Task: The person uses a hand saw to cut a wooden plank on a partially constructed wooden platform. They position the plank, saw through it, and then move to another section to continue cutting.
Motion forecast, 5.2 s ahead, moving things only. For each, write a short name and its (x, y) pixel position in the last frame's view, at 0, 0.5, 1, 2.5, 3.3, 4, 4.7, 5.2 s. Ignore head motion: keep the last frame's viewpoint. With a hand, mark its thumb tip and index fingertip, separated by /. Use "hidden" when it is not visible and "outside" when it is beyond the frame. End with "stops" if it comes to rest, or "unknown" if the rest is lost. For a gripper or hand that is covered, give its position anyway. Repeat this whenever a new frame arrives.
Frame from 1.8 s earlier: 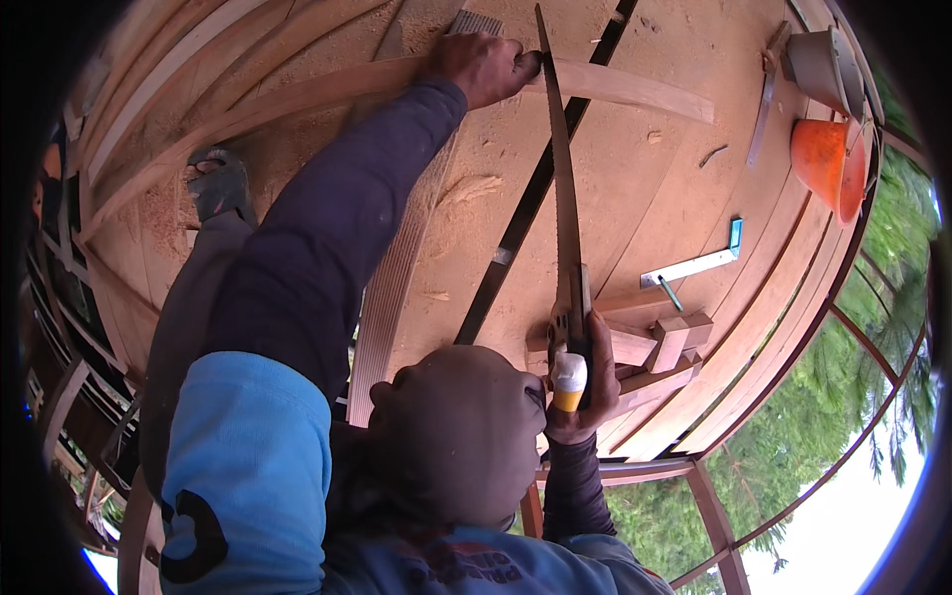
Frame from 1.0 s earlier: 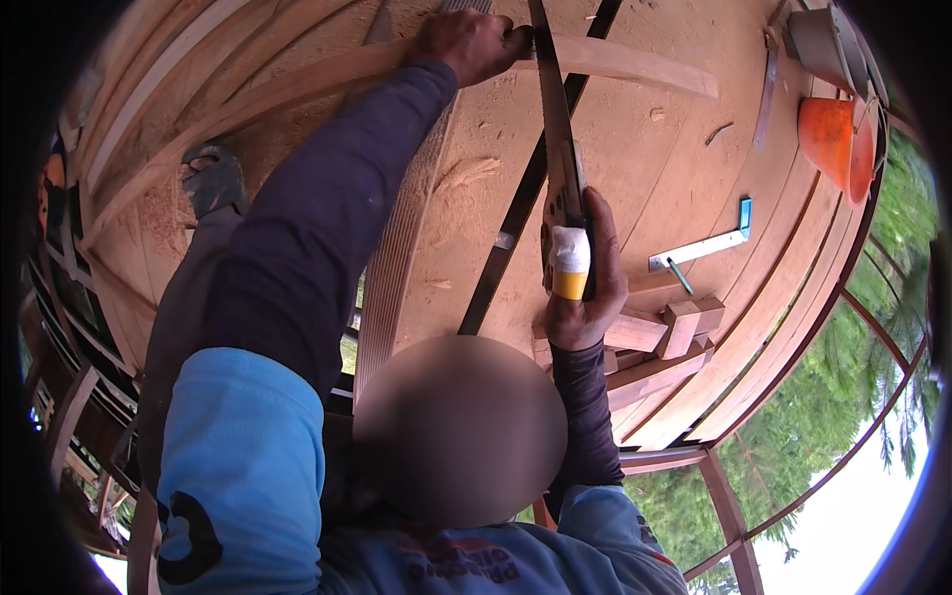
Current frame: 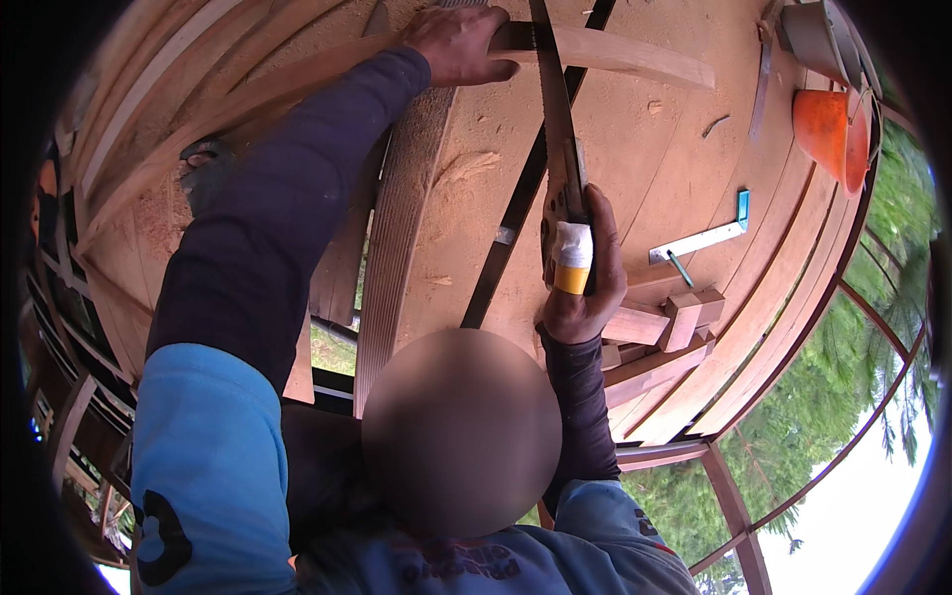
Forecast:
hand saw: (561, 137) (568, 190) (565, 153) (552, 192) (558, 92) (552, 194) (551, 127) (546, 181)
left hand: (512, 57)/(498, 25) (491, 43)/(481, 31) (492, 37)/(483, 30) (490, 58)/(480, 25) (495, 53)/(486, 34) (491, 41)/(485, 19) (495, 54)/(482, 29) (493, 49)/(479, 28)
right hand: (573, 278)/(594, 198) (561, 319)/(600, 272) (571, 272)/(603, 221) (553, 305)/(588, 257) (559, 196)/(591, 149) (552, 323)/(588, 266) (548, 233)/(582, 186) (544, 288)/(581, 239)

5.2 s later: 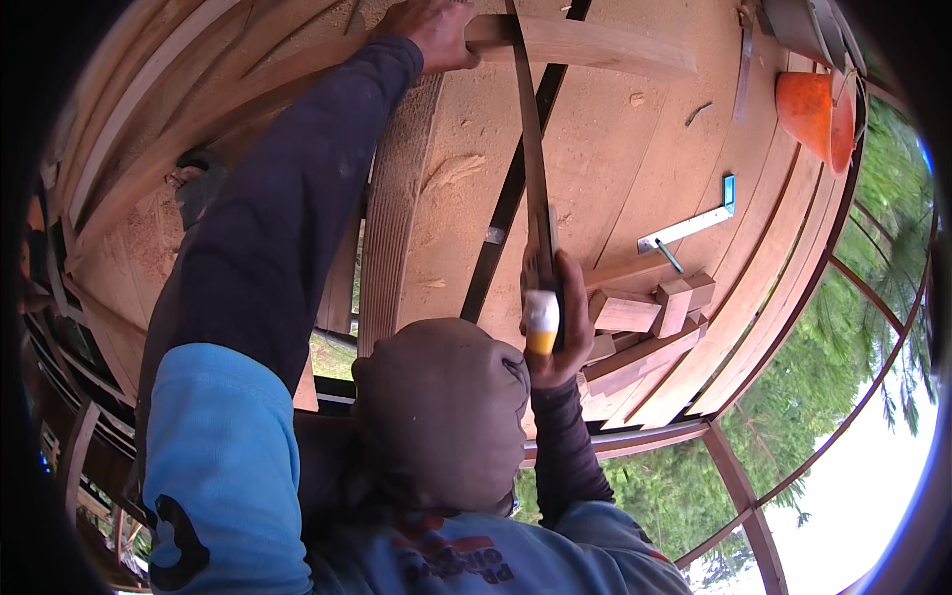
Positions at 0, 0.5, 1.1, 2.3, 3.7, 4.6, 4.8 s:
hand saw: (535, 186) (540, 220) (538, 173) (533, 195) (533, 223) (532, 206) (546, 101)
long wooden plank: (295, 68) (291, 66) (298, 67) (288, 60) (294, 58) (290, 59) (311, 57)
right hand: (539, 291)/(572, 240) (541, 367)/(566, 297) (540, 292)/(574, 243) (539, 314)/(570, 263) (539, 352)/(562, 295) (534, 336)/(565, 285) (548, 222)/(573, 169)

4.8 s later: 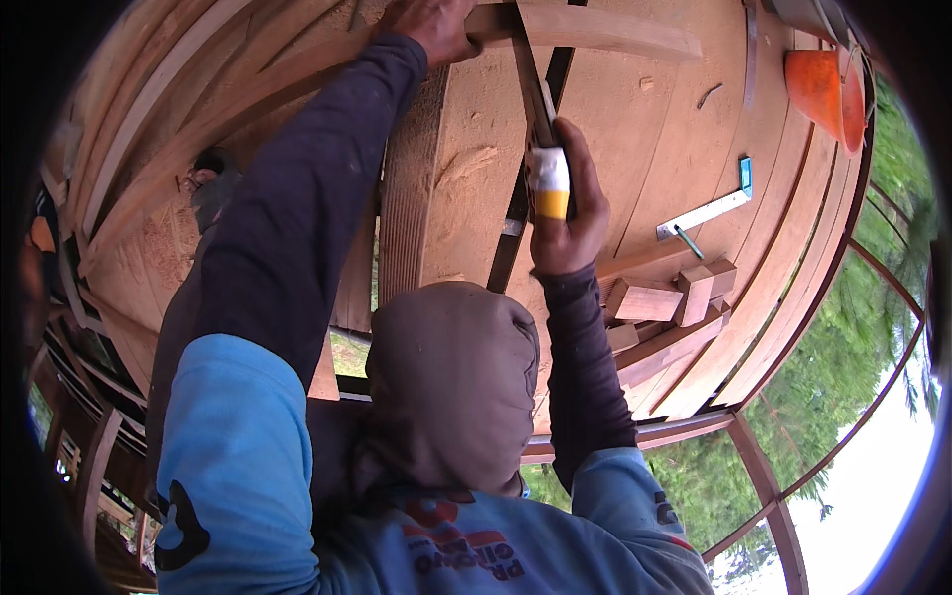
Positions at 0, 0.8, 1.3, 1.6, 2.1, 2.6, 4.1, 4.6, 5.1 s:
hand saw: (535, 86) (534, 191) (532, 157) (529, 199) (532, 213) (536, 218) (530, 105) (520, 83) (522, 94)
long wooden plank: (300, 68) (284, 75) (291, 70) (283, 78) (281, 72) (273, 78) (295, 63) (284, 64) (279, 65)
right hand: (550, 208)/(570, 151) (546, 308)/(576, 260) (544, 280)/(566, 230) (544, 316)/(565, 267) (544, 343)/(565, 289) (549, 328)/(569, 281) (538, 220)/(561, 169) (524, 170)/(553, 121) (527, 186)/(551, 137)

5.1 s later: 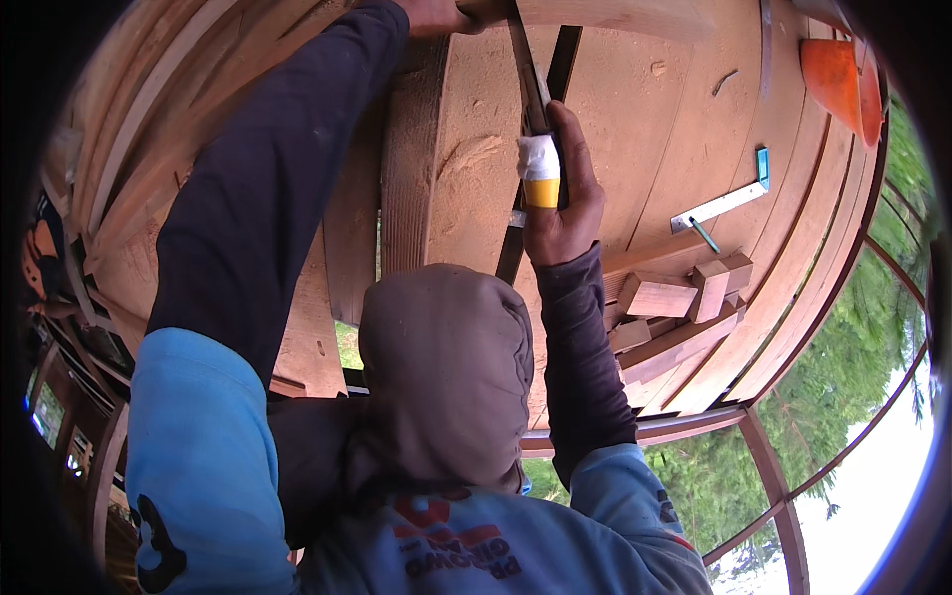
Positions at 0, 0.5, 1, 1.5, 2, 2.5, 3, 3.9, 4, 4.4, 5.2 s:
hand saw: (531, 80) (531, 118) (535, 161) (532, 185) (536, 201) (543, 203) (537, 185) (529, 175) (528, 92) (527, 156) (534, 196)
long wooden plank: (275, 57) (270, 60) (273, 57) (266, 49) (259, 56) (257, 74) (265, 75) (266, 70) (277, 66) (273, 66) (268, 66)
left hand: (470, 26)/outside (469, 25)/outside (456, 27)/outside (454, 25)/outside (450, 16)/outside (483, 26)/outside (472, 31)/outside (465, 29)/outside (470, 29)/outside (467, 31)/(438, 2) (467, 25)/outside
right hand: (537, 179)/(564, 126) (539, 219)/(568, 162) (527, 264)/(559, 208) (530, 307)/(565, 259) (534, 319)/(571, 271) (555, 320)/(575, 270) (539, 302)/(571, 260) (531, 290)/(568, 238) (527, 195)/(561, 145) (528, 274)/(564, 226) (549, 320)/(567, 269)

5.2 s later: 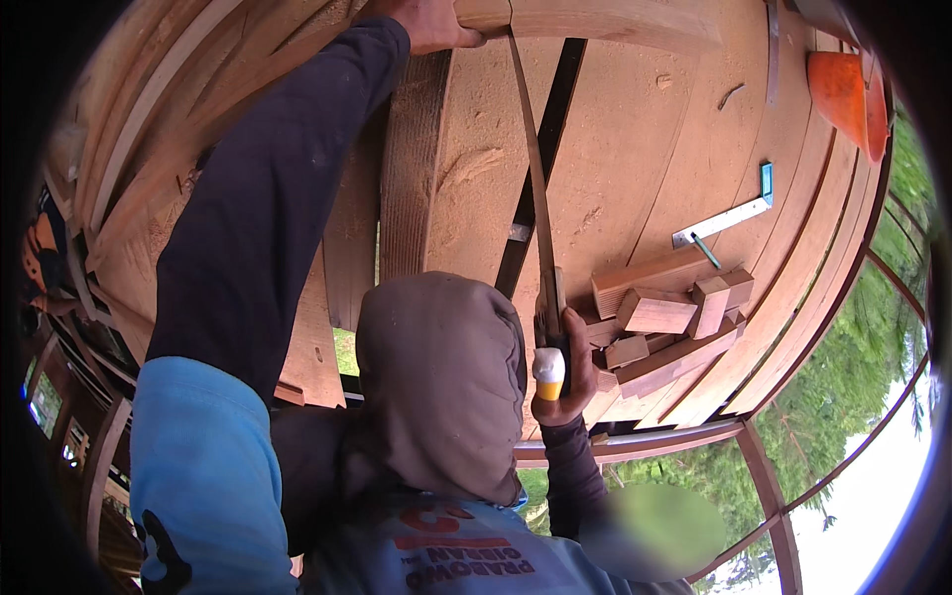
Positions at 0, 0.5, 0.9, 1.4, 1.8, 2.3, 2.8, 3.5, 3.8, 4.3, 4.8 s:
hand saw: (540, 208) (540, 210) (537, 192) (538, 208) (536, 177) (531, 180) (536, 195) (532, 76) (538, 180) (529, 153) (532, 152)
long wooden plank: (280, 67) (279, 62) (272, 57) (273, 63) (276, 55) (270, 56) (288, 44) (307, 37) (290, 39) (282, 67) (281, 78)
right hand: (550, 333)/(570, 283) (542, 338)/(570, 289) (533, 311)/(569, 265) (533, 323)/(569, 281) (526, 288)/(565, 241) (525, 297)/(559, 251) (524, 302)/(562, 260) (512, 189)/(545, 144) (529, 283)/(559, 243) (514, 242)/(549, 200) (512, 246)/(546, 205)

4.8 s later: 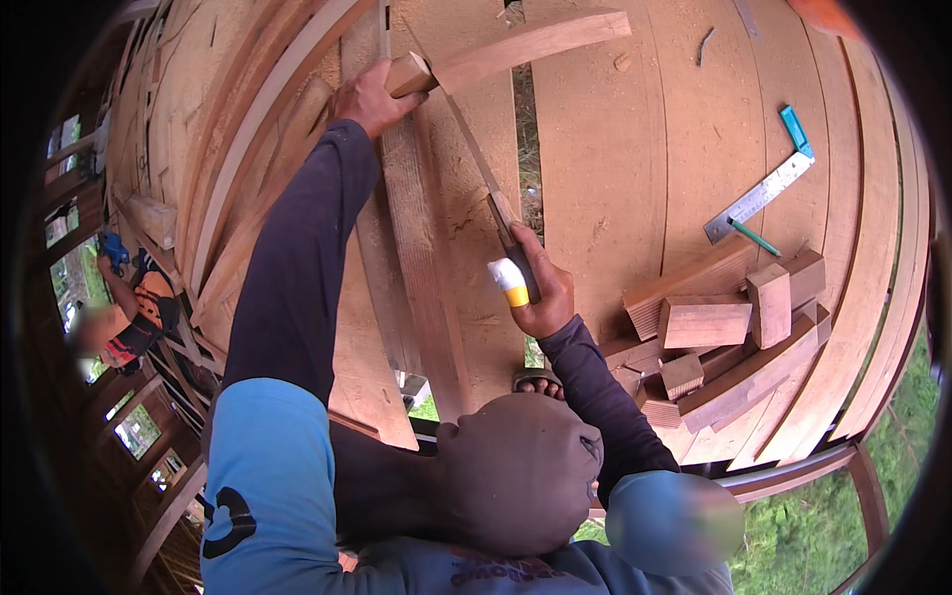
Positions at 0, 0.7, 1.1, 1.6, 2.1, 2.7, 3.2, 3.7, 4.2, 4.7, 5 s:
hand saw: (489, 181) (501, 171) (655, 187) (603, 167) (599, 203) (610, 182) (579, 162) (503, 136) (467, 150) (427, 163) (444, 186)
long wooden plank: (287, 176) (253, 203) (251, 202) (247, 216) (192, 199) (223, 168) stops
left hand: (418, 97)/(389, 75) (416, 98)/(389, 77) (427, 97)/(404, 68) (362, 146)/(342, 121) (289, 69)/(270, 63) (421, 189)/(418, 177) (463, 200)/(475, 199) (479, 195)/(483, 183) (382, 193)/(391, 183) (362, 188)/(365, 189) (372, 199)/(370, 199)
right hand: (498, 275)/(516, 227) (527, 275)/(556, 221) (629, 288)/(671, 247) (543, 280)/(570, 233) (547, 298)/(558, 264) (596, 275)/(616, 243) (623, 279)/(610, 238) (544, 265)/(550, 213) (556, 261)/(564, 224) (541, 255)/(550, 214) (546, 253)/(556, 220)

